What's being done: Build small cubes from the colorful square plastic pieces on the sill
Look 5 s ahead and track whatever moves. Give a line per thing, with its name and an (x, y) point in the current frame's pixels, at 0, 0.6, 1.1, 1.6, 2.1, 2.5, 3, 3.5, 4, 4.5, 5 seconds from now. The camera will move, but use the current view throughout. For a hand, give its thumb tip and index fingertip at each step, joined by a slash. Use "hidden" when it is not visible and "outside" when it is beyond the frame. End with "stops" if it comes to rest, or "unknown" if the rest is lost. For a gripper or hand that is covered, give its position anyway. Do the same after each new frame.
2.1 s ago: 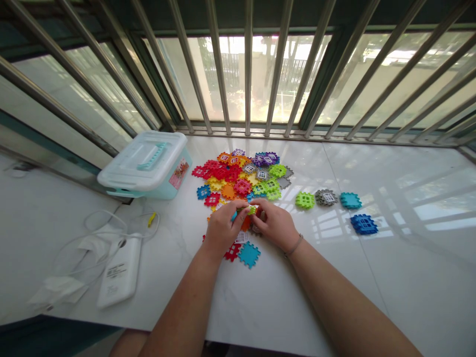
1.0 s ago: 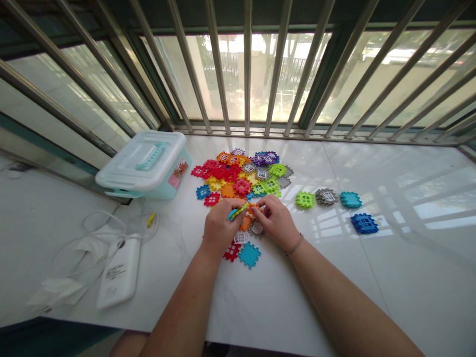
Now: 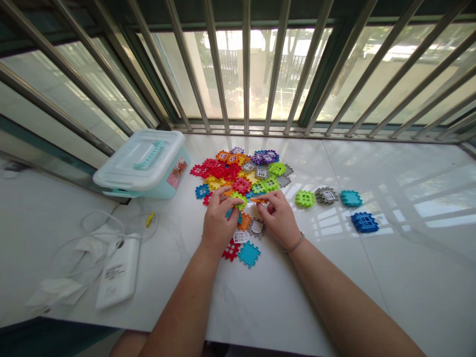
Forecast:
lime green plastic tile: (238, 200) (242, 203) (244, 207) (245, 206) (245, 205) (247, 208) stops
orange plastic tile: (260, 200) (254, 200) (252, 198) (252, 195) (253, 194) (256, 196) (258, 198) (255, 204) (255, 207) stops
teal plastic tile: (230, 212) (232, 213) (234, 214) (236, 216) (236, 215) (237, 216) (238, 216) stops
left hand: (234, 206)/(242, 203) (236, 208)/(244, 202) (238, 209)/(246, 201) (244, 212)/(250, 199) (245, 209)/(248, 199) (245, 211)/(250, 201) (244, 211)/(250, 201) (245, 212)/(252, 202) (248, 214)/(256, 204) stops
right hand: (258, 204)/(255, 200) (257, 206)/(252, 200) (248, 214)/(251, 200) (250, 214)/(251, 198) (252, 212)/(252, 198) (257, 205)/(254, 203) (260, 204)/(261, 188) (259, 206)/(254, 195) (257, 205)/(254, 197) (256, 205)/(253, 197) (262, 201)/(254, 198)

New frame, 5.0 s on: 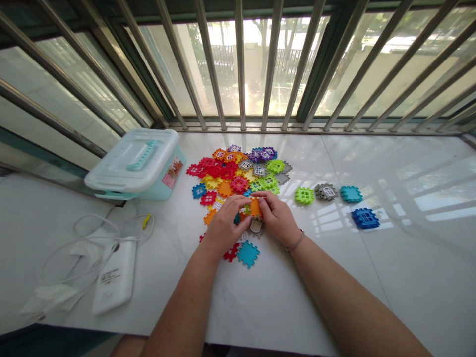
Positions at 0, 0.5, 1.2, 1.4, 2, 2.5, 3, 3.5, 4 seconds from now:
orange plastic tile: (255, 207) (257, 207) (257, 208) (253, 203) stops
left hand: (249, 215)/(253, 203) (251, 216)/(255, 206) (253, 217)/(255, 209) (249, 212)/(250, 205) (244, 207)/(242, 201) (244, 207)/(242, 201) (242, 208)/(242, 200) (241, 208)/(245, 204) (240, 208)/(246, 204)
right hand: (260, 200)/(252, 196) (256, 203)/(253, 198) (255, 202)/(251, 196) (253, 204)/(253, 193) (250, 208)/(251, 197) stops

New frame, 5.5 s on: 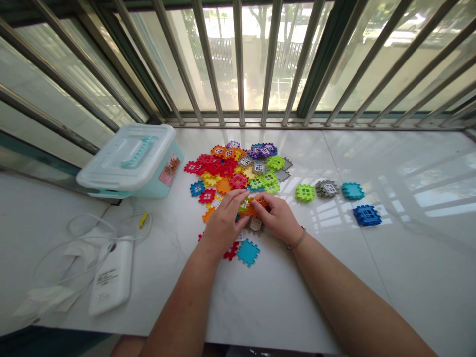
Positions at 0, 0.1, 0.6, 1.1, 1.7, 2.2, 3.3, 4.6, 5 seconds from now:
left hand: (247, 213)/(252, 191) (245, 213)/(252, 191) (244, 210)/(248, 190) (243, 209)/(239, 186) (246, 211)/(247, 192) (246, 211)/(249, 195) (248, 213)/(251, 195) stops

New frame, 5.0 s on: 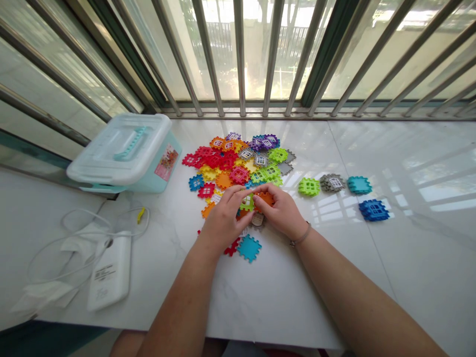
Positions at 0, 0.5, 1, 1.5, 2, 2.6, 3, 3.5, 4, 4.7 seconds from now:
left hand: (250, 210)/(254, 192) (250, 210)/(255, 192) (251, 210)/(255, 193) (252, 210)/(255, 193) (255, 211)/(256, 193) (259, 213)/(259, 195) (260, 214)/(260, 197) stops
right hand: (255, 198)/(253, 194) (254, 198)/(253, 194) (255, 198)/(253, 194) (254, 196)/(254, 192) (257, 193)/(255, 193) stops

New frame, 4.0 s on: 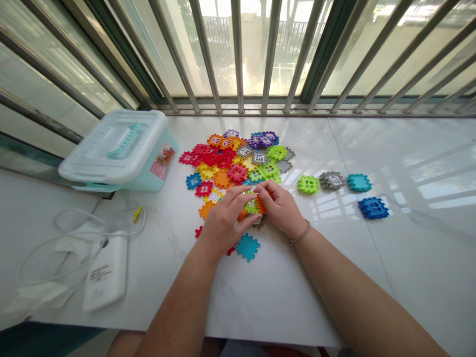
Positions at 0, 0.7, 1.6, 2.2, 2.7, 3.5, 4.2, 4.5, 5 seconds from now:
lime green plastic tile: (252, 206) (252, 206) (252, 206) (252, 206) (246, 209) (243, 211) (245, 214) (238, 205) (240, 203)
orange plastic tile: (261, 204) (260, 205) (261, 204) (261, 205) (257, 202) (255, 200) (246, 197) (246, 199) (246, 201)
left hand: (259, 213)/(260, 196) (260, 215)/(261, 195) (257, 213)/(259, 197) (258, 213)/(260, 195) (254, 210)/(256, 194) (253, 210)/(252, 194) (248, 203)/(244, 194) stops
right hand: (258, 189)/(255, 194) (256, 190)/(254, 195) (261, 187)/(257, 189) (261, 188)/(256, 191) (258, 190)/(254, 194) (258, 190)/(254, 191) (250, 198)/(249, 194) (251, 198)/(250, 195) (248, 206)/(252, 208)

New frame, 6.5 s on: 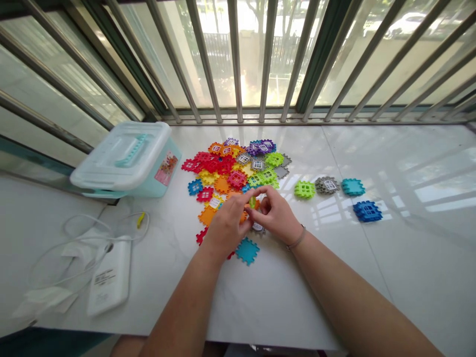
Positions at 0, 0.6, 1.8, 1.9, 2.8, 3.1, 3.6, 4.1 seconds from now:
lime green plastic tile: (252, 202) (295, 195) (255, 204) (253, 207) (254, 214) (255, 211) (293, 186) (305, 186)
orange plastic tile: (245, 211) (251, 205) (252, 204) (251, 205) (250, 202) (249, 199) (252, 203) (253, 203)
left hand: (249, 212)/(255, 191) (254, 212)/(252, 199) (250, 210)/(248, 194) (246, 206)/(244, 193) (249, 209)/(250, 198) stops
right hand: (246, 209)/(254, 199) (294, 197)/(294, 197) (255, 217)/(260, 204) (250, 225)/(256, 208) (250, 230)/(249, 218) (253, 223)/(252, 214) (289, 197)/(294, 183) (301, 197)/(308, 180)

